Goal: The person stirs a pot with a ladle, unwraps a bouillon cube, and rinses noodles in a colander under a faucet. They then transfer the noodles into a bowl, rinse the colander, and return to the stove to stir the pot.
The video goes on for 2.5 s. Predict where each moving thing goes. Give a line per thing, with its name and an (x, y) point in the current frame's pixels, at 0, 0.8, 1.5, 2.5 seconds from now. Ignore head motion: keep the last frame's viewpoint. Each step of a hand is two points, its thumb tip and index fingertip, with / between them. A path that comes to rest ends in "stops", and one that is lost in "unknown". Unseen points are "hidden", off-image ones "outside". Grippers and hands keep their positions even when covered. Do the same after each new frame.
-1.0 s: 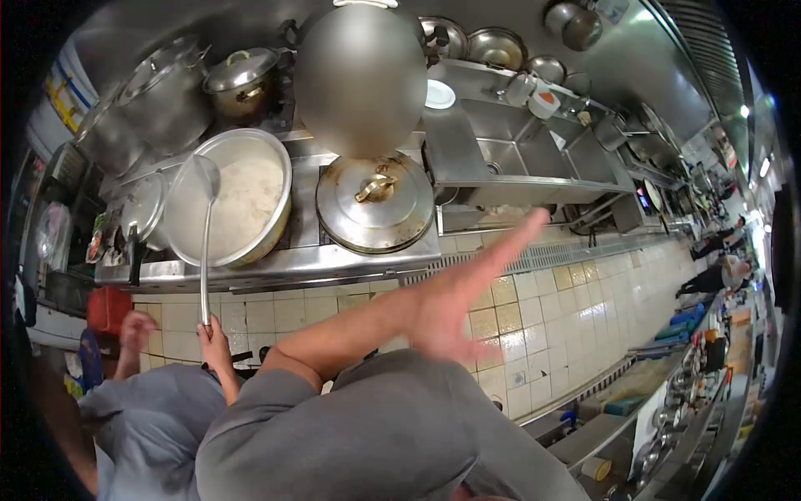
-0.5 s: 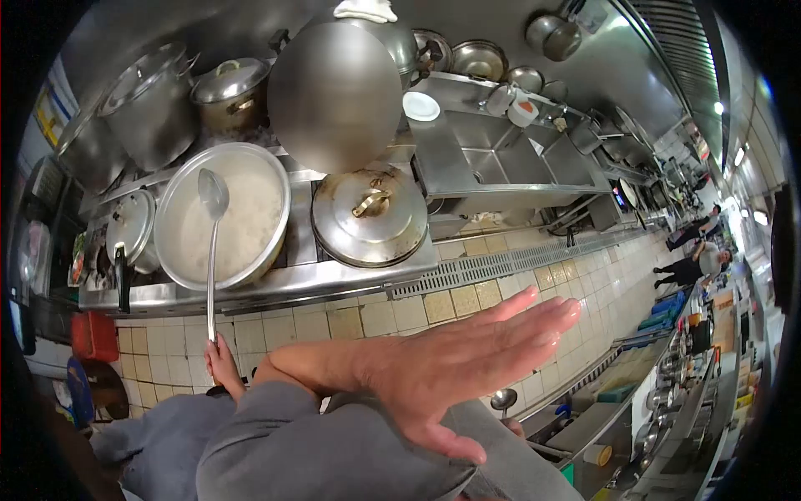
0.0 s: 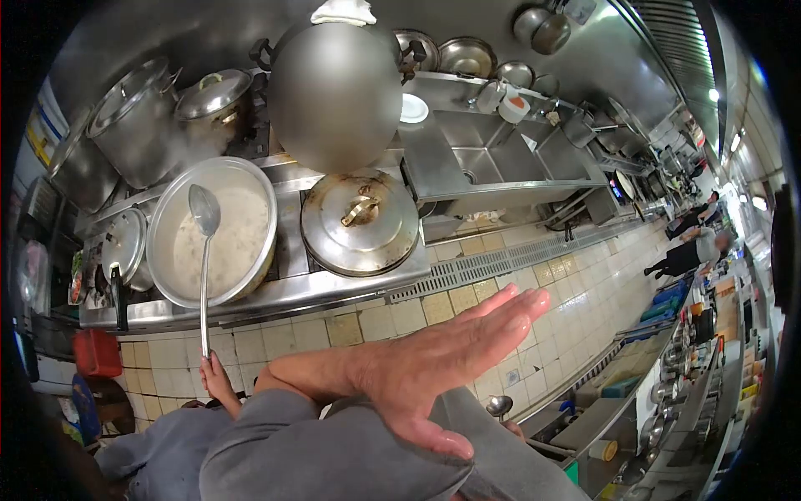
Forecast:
long steel ladle with wooden grip: (499, 412) (546, 371) (619, 207) (667, 203)
left hand: (469, 448)/(531, 311) (582, 300)/(584, 285) (613, 259)/(610, 257) (575, 214)/(576, 217)
right hand: (512, 415)/(505, 421) (537, 378)/(536, 381) (613, 235)/(613, 232) (664, 213)/(662, 212)

